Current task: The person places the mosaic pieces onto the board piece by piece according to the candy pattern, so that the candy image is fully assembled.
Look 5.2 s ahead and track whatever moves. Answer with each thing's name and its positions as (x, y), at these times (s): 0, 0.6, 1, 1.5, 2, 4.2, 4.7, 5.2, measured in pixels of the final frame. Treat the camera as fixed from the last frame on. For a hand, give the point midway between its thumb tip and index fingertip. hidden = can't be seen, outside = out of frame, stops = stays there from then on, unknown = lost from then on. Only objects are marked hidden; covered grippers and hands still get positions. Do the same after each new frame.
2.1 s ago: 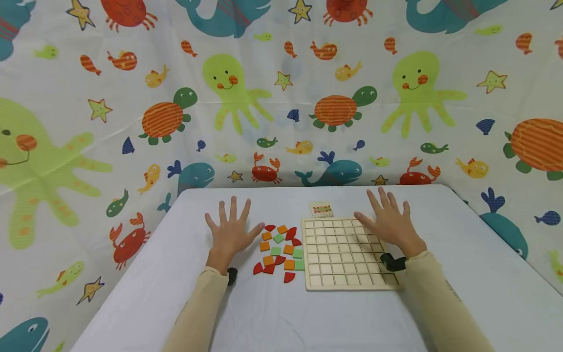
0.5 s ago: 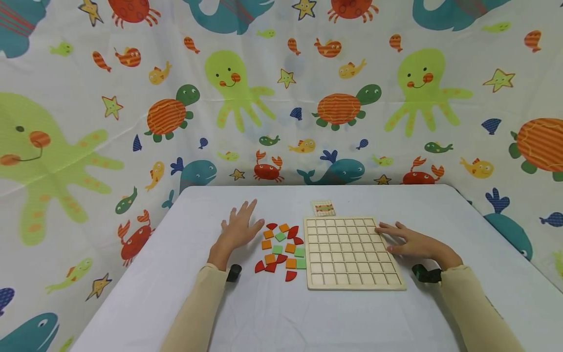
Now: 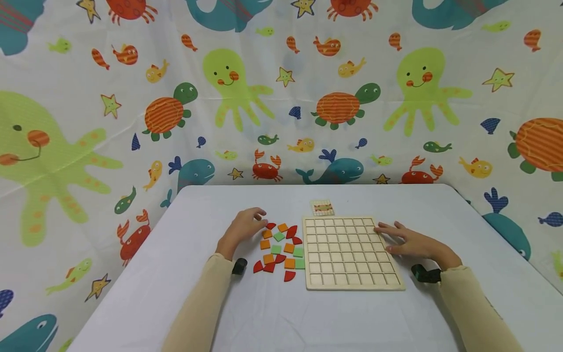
red quarter-circle mosaic piece: (271, 226) (270, 225) (268, 220) (283, 211) (308, 208) hidden (377, 237) (376, 237)
left hand: (262, 219) (265, 226) (264, 220) (277, 210) (301, 207) unknown

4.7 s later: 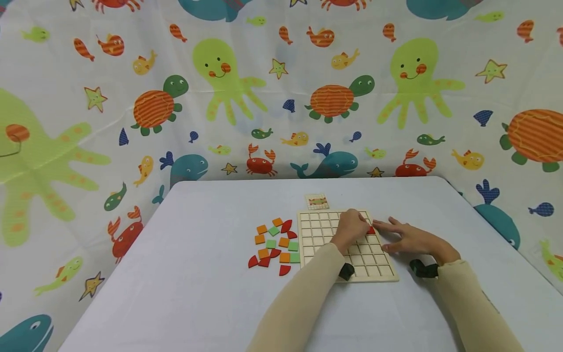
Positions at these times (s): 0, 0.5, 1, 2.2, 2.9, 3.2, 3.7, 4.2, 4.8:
orange square mosaic piece: (261, 229) (261, 229) (261, 229) (261, 229) (262, 228) (262, 226) (263, 217) (268, 214) (275, 214)
left hand: (364, 229) (357, 200) (307, 186) (256, 224) (257, 229) (258, 228) (259, 215) (262, 209) (270, 212)

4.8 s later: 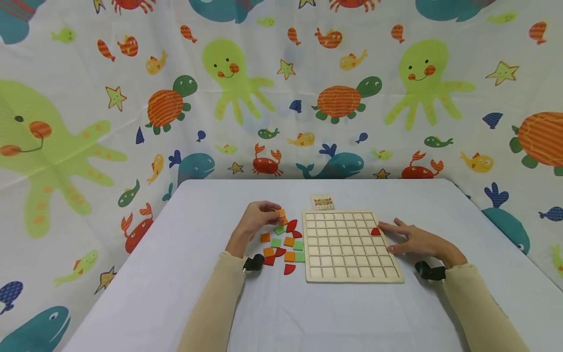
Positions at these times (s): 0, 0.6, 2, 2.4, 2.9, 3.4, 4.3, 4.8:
orange square mosaic piece: (281, 213) (291, 212) (339, 219) (356, 224) (371, 234) (377, 239) stops
left hand: (276, 211) (285, 212) (334, 221) (351, 225) (367, 235) (372, 240) stops

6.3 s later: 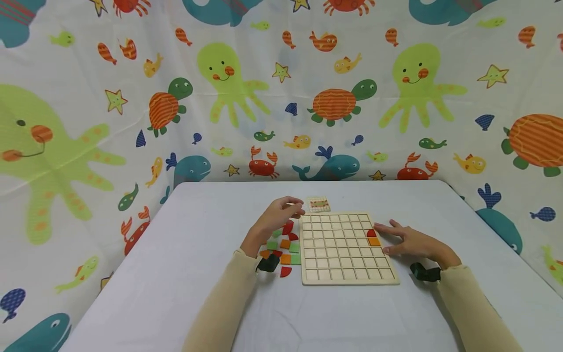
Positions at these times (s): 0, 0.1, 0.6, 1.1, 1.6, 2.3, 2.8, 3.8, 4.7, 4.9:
left hand: (297, 205) (292, 205) (271, 211) (258, 238) (252, 260) (274, 273) (279, 272) (283, 269) stops

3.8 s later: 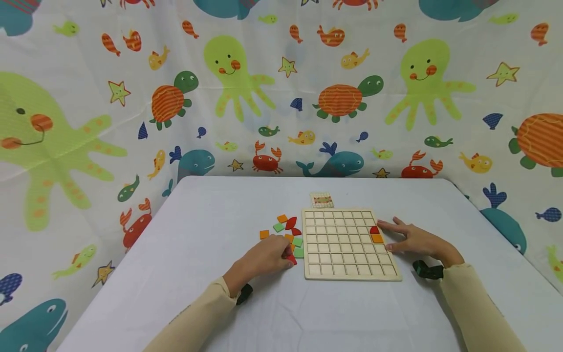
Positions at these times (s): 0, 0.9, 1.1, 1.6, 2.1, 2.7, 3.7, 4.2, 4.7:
red quarter-circle mosaic piece: (292, 259) (292, 258) (292, 258) (297, 247) (312, 227) (341, 219) (374, 238) (378, 246) (381, 247)
left hand: (286, 264) (287, 259) (286, 263) (293, 252) (307, 226) (336, 217) (368, 236) (373, 243) (372, 244)

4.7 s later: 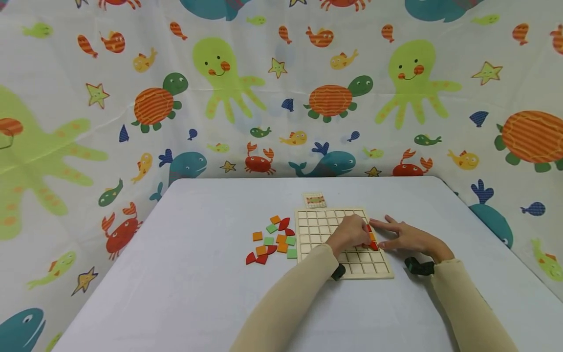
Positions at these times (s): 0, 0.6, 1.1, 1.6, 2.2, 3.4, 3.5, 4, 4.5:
red quarter-circle mosaic piece: (285, 222) (285, 222) (285, 222) (285, 222) (285, 222) (285, 222) (286, 223) (283, 212) (302, 208)
left hand: (363, 243) (363, 243) (365, 244) (366, 236) (318, 195) (281, 220) (282, 223) (280, 216) (298, 210)

